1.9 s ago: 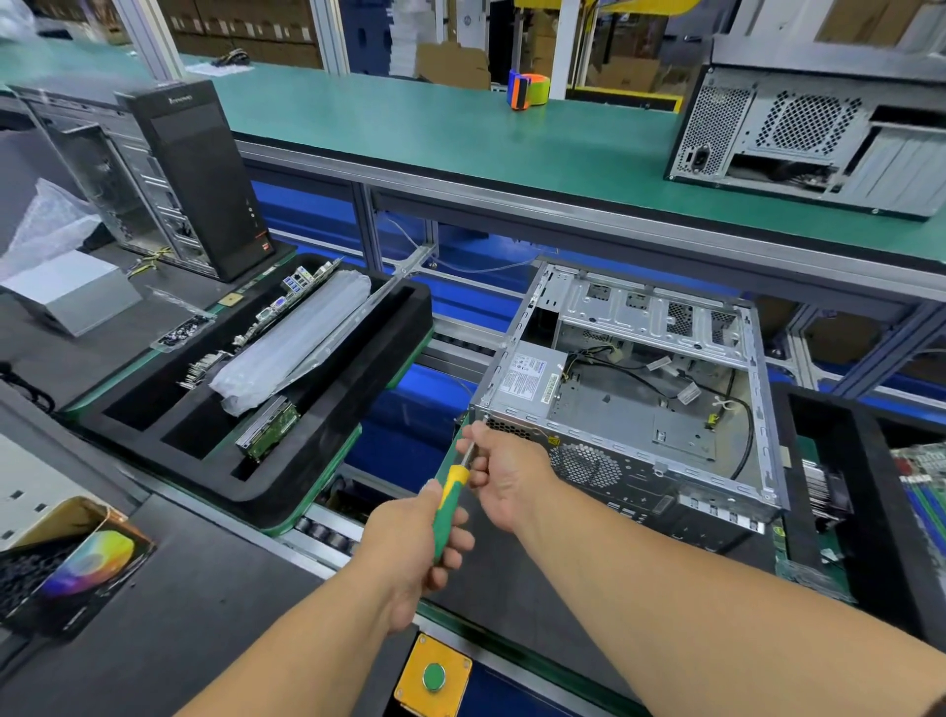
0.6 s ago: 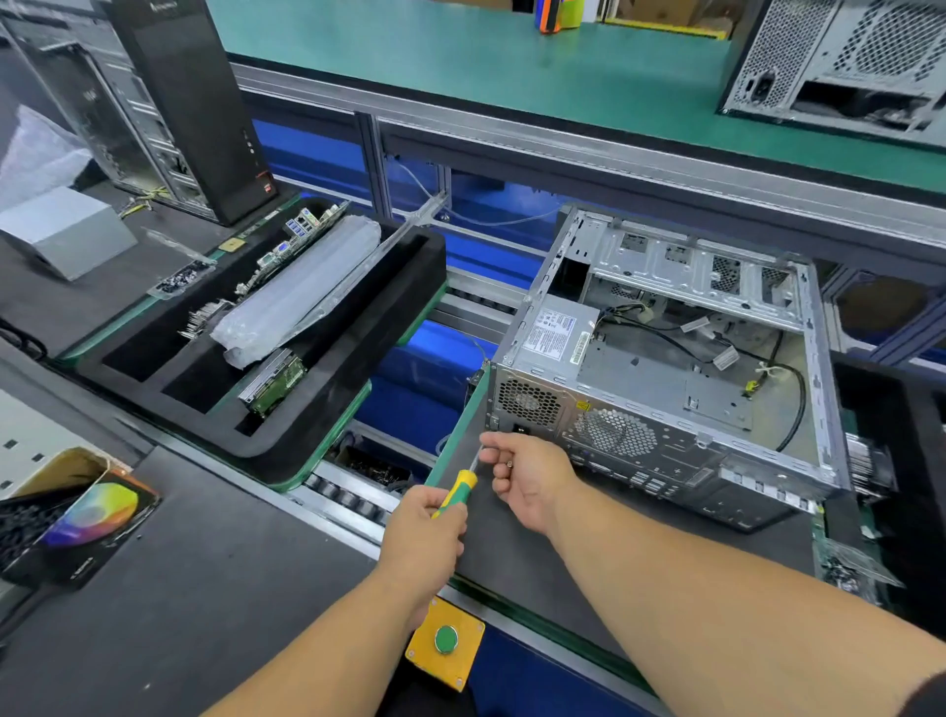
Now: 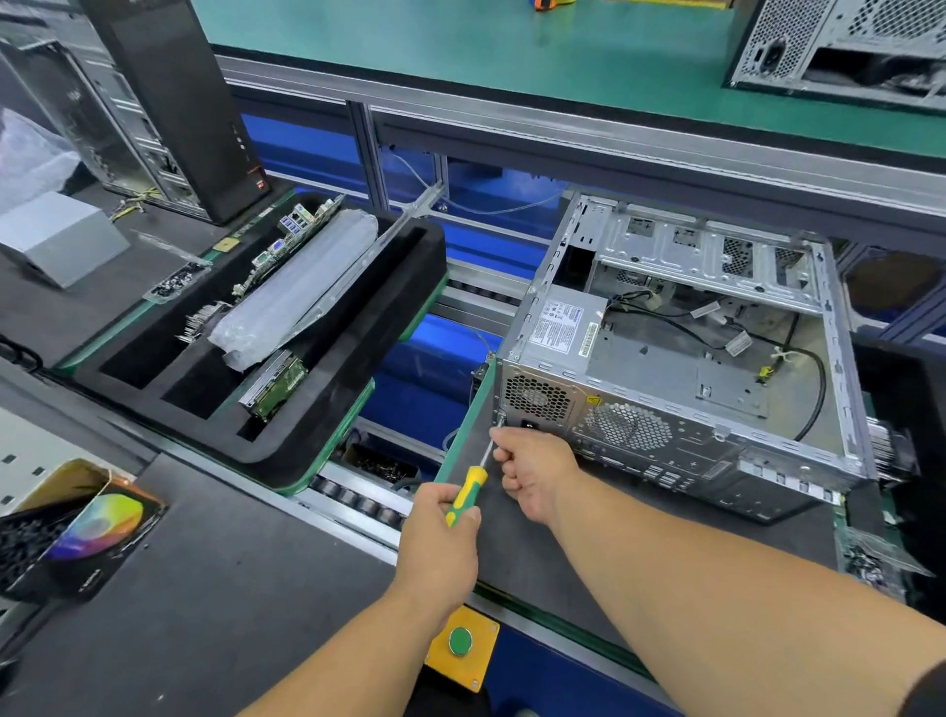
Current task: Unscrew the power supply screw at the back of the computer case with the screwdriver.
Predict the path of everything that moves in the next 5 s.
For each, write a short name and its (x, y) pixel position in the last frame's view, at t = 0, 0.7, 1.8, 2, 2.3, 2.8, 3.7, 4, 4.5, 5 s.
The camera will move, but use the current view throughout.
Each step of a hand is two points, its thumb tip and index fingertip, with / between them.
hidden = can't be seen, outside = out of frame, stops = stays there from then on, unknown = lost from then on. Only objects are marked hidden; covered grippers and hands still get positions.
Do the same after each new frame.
left hand: (467, 505)/(465, 493) (459, 497)/(482, 507) (471, 501)/(460, 515) (461, 497)/(492, 526) (470, 519)/(456, 513) (462, 512)/(443, 511) (444, 503)/(485, 528) (461, 499)/(456, 517) (467, 519)/(454, 522) (472, 519)/(452, 513)

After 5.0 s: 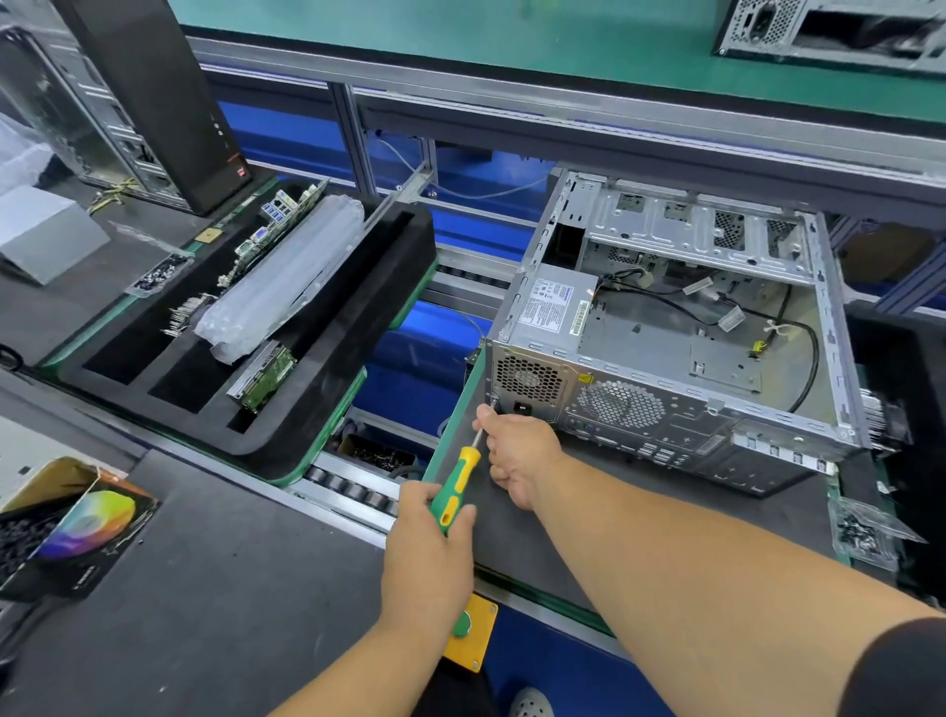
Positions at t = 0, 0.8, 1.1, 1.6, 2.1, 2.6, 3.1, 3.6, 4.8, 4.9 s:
green and yellow screwdriver: (461, 473) (472, 479) (462, 473) (471, 469) (469, 479) (458, 473) (463, 479) (488, 500) (524, 495) (526, 495)
left hand: (467, 502)/(447, 496) (456, 488)/(490, 504) (466, 501)/(446, 496) (469, 475)/(468, 497) (442, 488)/(491, 512) (454, 491)/(450, 505) (433, 487)/(467, 526) (453, 509)/(483, 550) (522, 516)/(513, 530) (531, 520)/(512, 527)
right hand: (485, 409)/(474, 428) (481, 403)/(475, 425) (481, 402)/(474, 425) (482, 399)/(474, 422) (486, 421)/(476, 421) (476, 416)/(488, 423) (485, 410)/(485, 412) (591, 462)/(592, 460) (532, 442)/(524, 457) (533, 442)/(527, 457)

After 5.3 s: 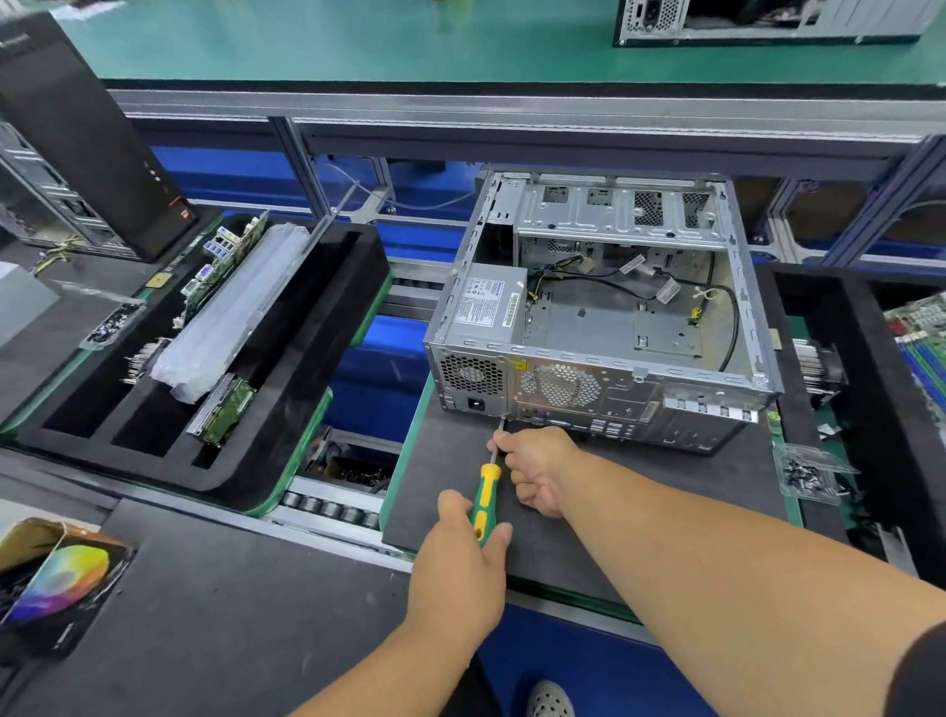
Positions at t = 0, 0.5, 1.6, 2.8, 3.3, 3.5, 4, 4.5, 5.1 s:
left hand: (498, 518)/(471, 520) (483, 495)/(472, 518) (490, 506)/(468, 520) (481, 497)/(495, 528) (451, 496)/(519, 530) (482, 489)/(497, 519) (450, 492)/(510, 532) (456, 490)/(508, 536) (472, 523)/(481, 532)

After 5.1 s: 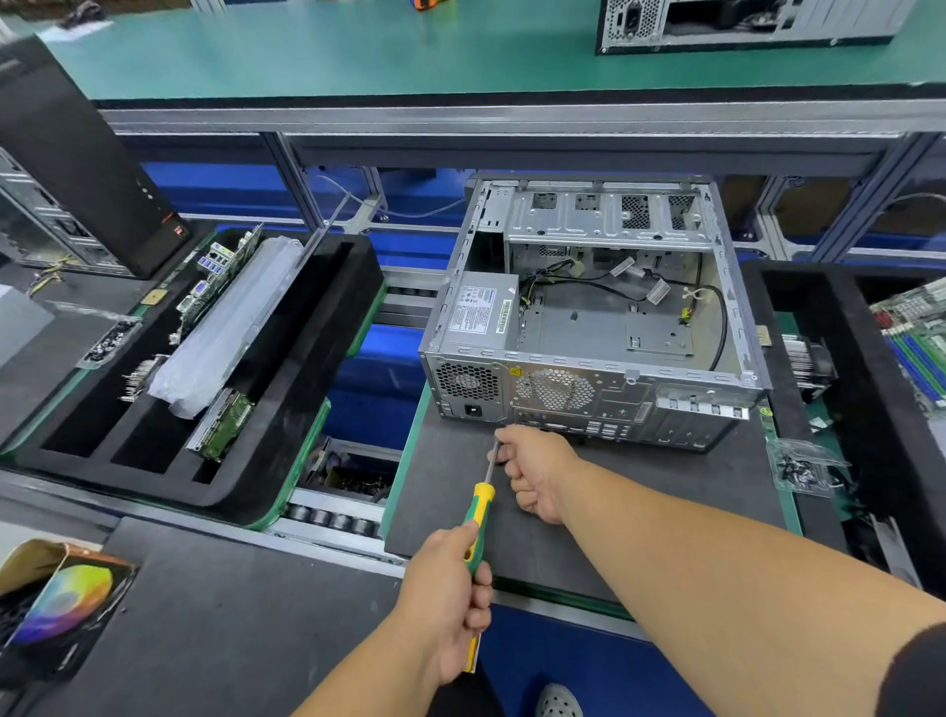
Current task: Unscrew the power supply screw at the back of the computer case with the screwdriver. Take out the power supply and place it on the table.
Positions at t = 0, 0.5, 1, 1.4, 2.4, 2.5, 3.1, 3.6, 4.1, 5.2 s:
green and yellow screwdriver: (479, 507) (478, 518) (513, 515) (581, 520) (582, 509) (585, 509) (649, 506) (638, 496) stops
gray metal power supply: (475, 330) (475, 330) (475, 330) (475, 330) (475, 330) (475, 330) (475, 330) (475, 330) (473, 312) (489, 293)
left hand: (472, 529)/(482, 537) (456, 543)/(467, 552) (493, 533)/(483, 556) (558, 535)/(547, 556) (560, 524)/(550, 543) (564, 529)/(553, 545) (616, 508)/(623, 495) (466, 362)/(472, 389) (486, 322)/(475, 345) (467, 315)/(472, 347)
right hand: (498, 435)/(493, 459) (519, 433)/(500, 462) (617, 477)/(615, 481) (774, 517)/(776, 497) (889, 470)/(863, 467) (878, 485)/(853, 471) (690, 518)/(689, 509) (638, 445)/(620, 423) (455, 311)/(492, 258) (496, 351)/(506, 243)

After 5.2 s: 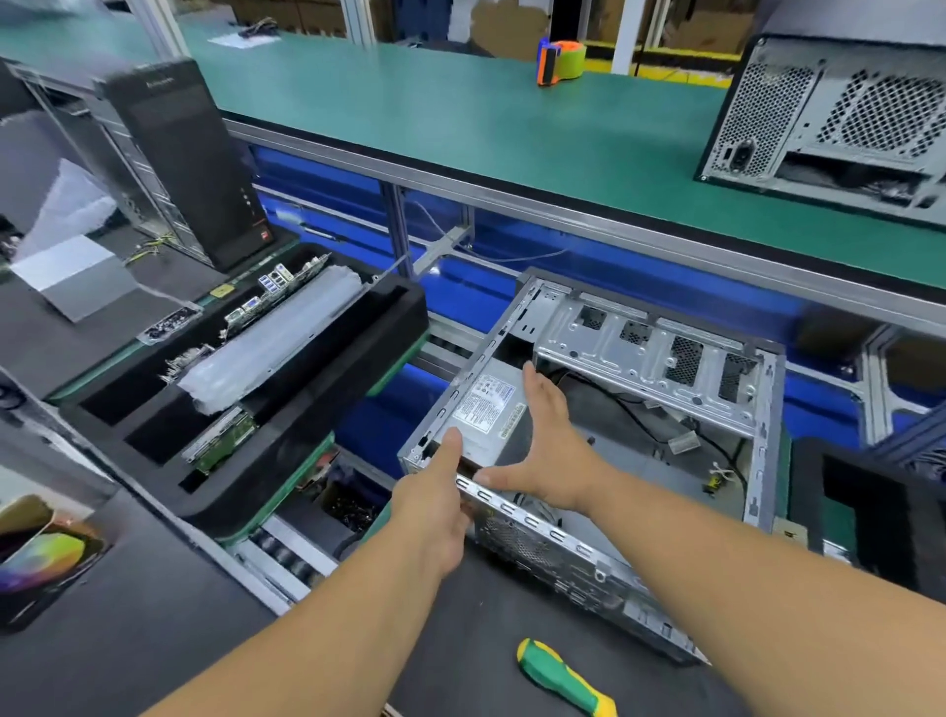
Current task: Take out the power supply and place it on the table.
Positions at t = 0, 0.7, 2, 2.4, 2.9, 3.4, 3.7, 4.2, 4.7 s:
gray metal power supply: (491, 414) (508, 411) (547, 458) (582, 431) (585, 433) (441, 524) (347, 564) (314, 570) (403, 543)
open computer case: (613, 444) (613, 444) (613, 444) (613, 444) (613, 444) (613, 444) (635, 469) (618, 470) (624, 400)
left hand: (462, 429)/(462, 455) (461, 430)/(486, 456) (475, 471)/(474, 478) (442, 444)/(461, 491) (501, 368)/(538, 408) (405, 537)/(412, 418) (318, 609)/(348, 455) (288, 632)/(322, 480) (379, 460)/(338, 489)
right hand: (473, 484)/(527, 364) (498, 468)/(538, 373) (548, 410)/(619, 408) (637, 418)/(621, 421) (653, 496)/(651, 398) (571, 327)/(563, 350) (487, 371)/(486, 384) (462, 358)/(463, 359) (603, 251)/(626, 231)

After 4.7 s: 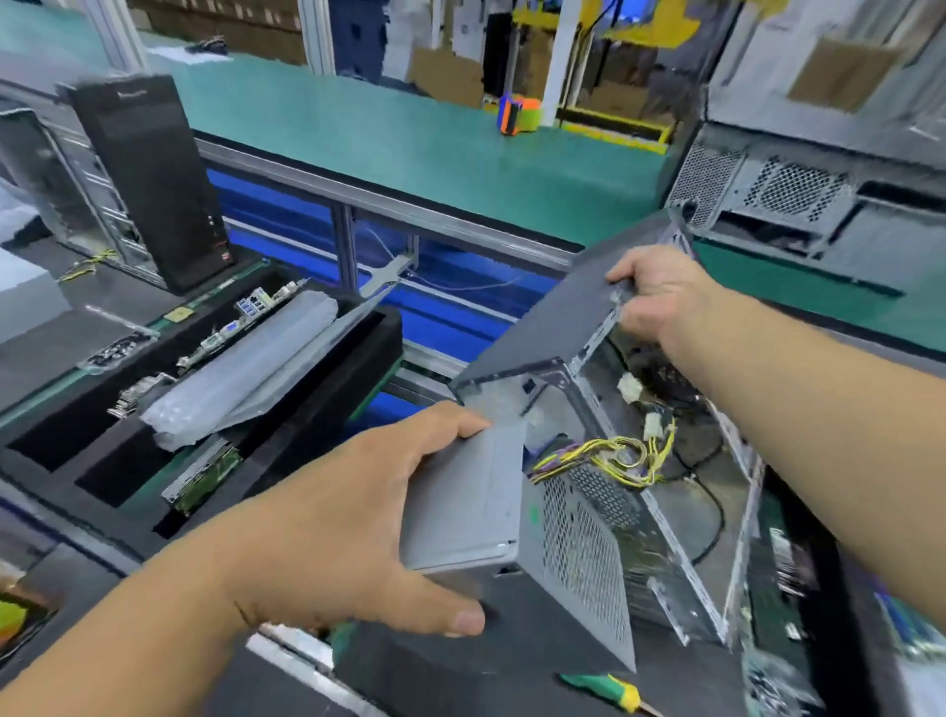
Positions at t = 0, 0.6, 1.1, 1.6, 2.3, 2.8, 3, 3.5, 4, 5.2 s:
green and yellow screwdriver: (613, 690) (613, 690) (613, 690) (613, 690) (613, 690) (613, 690) (613, 690) (605, 682) (689, 660) (706, 646)
gray metal power supply: (510, 544) (585, 575) (570, 562) (554, 541) (585, 536) (566, 581) (564, 566) (552, 533) (557, 540) (597, 606)
open computer case: (628, 414) (692, 359) (685, 364) (714, 373) (711, 387) stops
left hand: (462, 472)/(450, 498) (556, 470)/(570, 487) (549, 648)/(563, 498) (542, 603)/(547, 476) (588, 572)/(565, 498) (541, 517)/(521, 530) (533, 516)/(526, 539) (516, 493)/(523, 502) (523, 502)/(527, 513) (561, 569)/(565, 553)
right hand: (613, 286)/(639, 271) (773, 258)/(743, 249) (675, 288)/(673, 283) (699, 291)/(696, 282) (617, 529)/(577, 525) (607, 547)/(621, 556) (628, 545)/(597, 533) (596, 679)/(600, 644) (666, 670)/(680, 653) (656, 621)/(649, 609)

